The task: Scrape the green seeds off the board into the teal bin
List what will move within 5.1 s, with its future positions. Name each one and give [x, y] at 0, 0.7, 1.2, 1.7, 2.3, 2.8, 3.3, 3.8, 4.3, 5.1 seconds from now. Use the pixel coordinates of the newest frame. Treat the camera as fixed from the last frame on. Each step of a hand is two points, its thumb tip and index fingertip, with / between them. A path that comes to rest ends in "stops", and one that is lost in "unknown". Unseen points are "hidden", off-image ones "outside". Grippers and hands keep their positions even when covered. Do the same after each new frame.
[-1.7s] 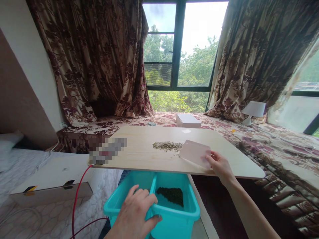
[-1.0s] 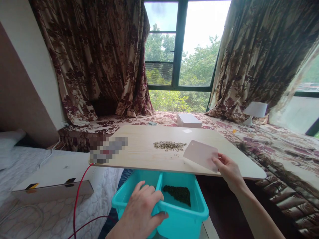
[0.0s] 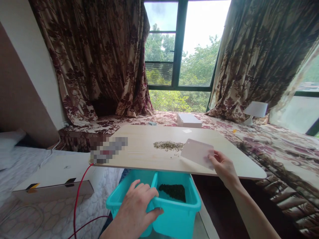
translucent white plastic scraper: [197, 153] [193, 151] [190, 151] [189, 150] [189, 151] [184, 160] [180, 154] [199, 150] [197, 152] [194, 152]
teal two-compartment bin: [155, 198] [154, 197] [153, 197] [151, 197] [149, 197] [147, 197] [144, 197] [162, 199] [181, 203] [186, 204]
left hand: [158, 208]/[158, 201] [157, 207]/[157, 201] [155, 205]/[155, 200] [154, 204]/[155, 199] [152, 203]/[152, 199] [152, 203]/[150, 199] [148, 203]/[147, 198] [166, 213]/[164, 203] [187, 219]/[180, 206] [193, 222]/[186, 206]
right hand: [208, 154]/[206, 150] [202, 152]/[201, 148] [201, 151]/[199, 148] [199, 151]/[198, 148] [199, 151]/[198, 149] [194, 158]/[192, 157] [189, 153]/[188, 152] [208, 151]/[207, 149] [206, 154]/[206, 151] [202, 153]/[203, 151]

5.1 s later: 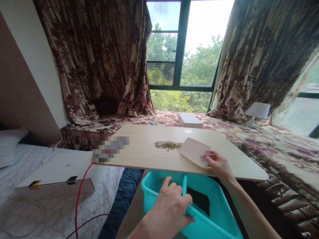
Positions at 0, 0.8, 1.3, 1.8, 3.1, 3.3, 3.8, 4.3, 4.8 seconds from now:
translucent white plastic scraper: [195, 152] [201, 147] [195, 150] [198, 151] [193, 156] [191, 162] [187, 150] [179, 159] [197, 152]
teal two-compartment bin: [186, 204] [160, 199] [156, 197] [155, 197] [154, 198] [153, 196] [148, 196] [143, 194] [153, 198]
left hand: [194, 222]/[187, 206] [165, 211]/[164, 203] [159, 206]/[160, 200] [158, 205]/[158, 200] [156, 204]/[156, 199] [156, 204]/[155, 199] [152, 202]/[151, 197] [148, 200]/[147, 195] [155, 208]/[156, 202]
right hand: [203, 154]/[204, 151] [210, 149]/[209, 146] [204, 149]/[203, 147] [208, 152]/[208, 149] [203, 157]/[203, 154] [202, 161]/[200, 158] [196, 151]/[195, 148] [189, 157]/[187, 155] [206, 153]/[206, 150]

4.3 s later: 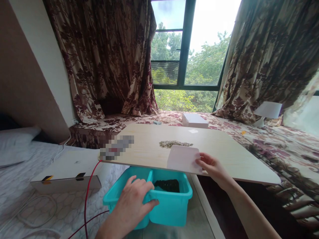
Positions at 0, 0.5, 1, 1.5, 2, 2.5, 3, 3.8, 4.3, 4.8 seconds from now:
translucent white plastic scraper: [184, 159] [203, 153] [202, 152] [203, 156] [203, 157] [204, 153] [203, 152] [206, 153] stops
teal two-compartment bin: [149, 193] [159, 198] [159, 197] [158, 197] [158, 197] [163, 202] [175, 203] [174, 200] stops
left hand: [154, 199]/[153, 194] [161, 208]/[162, 201] [162, 207]/[162, 201] [162, 207]/[162, 200] [161, 207]/[162, 201] [167, 220]/[164, 208] [184, 222]/[179, 210] [139, 148]/[138, 145] unknown
right hand: [196, 158]/[193, 156] [213, 154]/[212, 151] [213, 153]/[212, 150] [215, 157]/[214, 153] stops

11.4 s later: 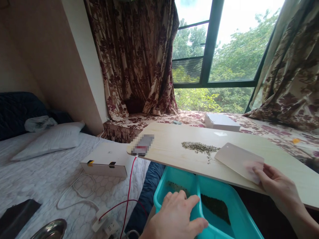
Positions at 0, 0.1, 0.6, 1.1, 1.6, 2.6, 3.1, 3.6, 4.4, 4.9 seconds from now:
translucent white plastic scraper: [239, 162] [239, 162] [240, 162] [239, 162] [232, 162] [227, 163] [235, 160] [227, 157] [233, 164] [221, 154]
teal two-compartment bin: [199, 205] [199, 205] [198, 206] [189, 202] [189, 202] [187, 202] [185, 202] [185, 202] [184, 199] [182, 198]
left hand: [208, 223]/[202, 202] [215, 237]/[207, 205] outside/[201, 223] [198, 218]/[191, 209] [198, 216]/[191, 207] [195, 216]/[188, 206] [193, 215]/[185, 207] [193, 215]/[185, 206] [191, 216]/[183, 203] [188, 213]/[182, 203]
right hand: [253, 166]/[254, 164] [252, 166]/[254, 164] [254, 166]/[253, 161] [255, 167]/[253, 162] [249, 166]/[245, 161] [244, 167]/[240, 162] [251, 165]/[248, 159] [241, 160]/[238, 155] [249, 167]/[246, 163] [235, 158]/[233, 154]

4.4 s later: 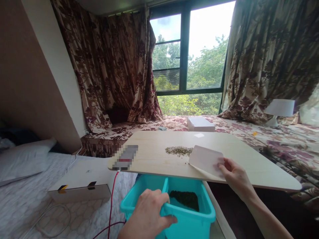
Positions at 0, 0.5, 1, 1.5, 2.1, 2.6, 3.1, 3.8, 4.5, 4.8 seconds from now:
translucent white plastic scraper: [206, 162] [197, 155] [196, 160] [183, 162] [219, 158] [205, 160] [200, 157] [195, 162] [205, 153] [202, 154]
teal two-compartment bin: [167, 205] [165, 205] [161, 205] [154, 204] [187, 210] [201, 214] [201, 214] [200, 214] [163, 206] [165, 207]
left hand: [173, 221]/[166, 211] [171, 219]/[165, 211] [166, 217]/[160, 209] [159, 214]/[153, 209] [193, 238]/[182, 218] outside/[197, 219] outside/[197, 220] outside/[195, 219] [168, 221]/[163, 214] [169, 221]/[164, 213]
right hand: [217, 162]/[216, 159] [208, 156]/[207, 153] [206, 160]/[205, 158] [193, 161]/[192, 160] [229, 160]/[230, 157] [216, 162]/[215, 159] [209, 159]/[209, 157] [204, 165]/[203, 162] [215, 154]/[214, 151] [213, 155]/[211, 152]

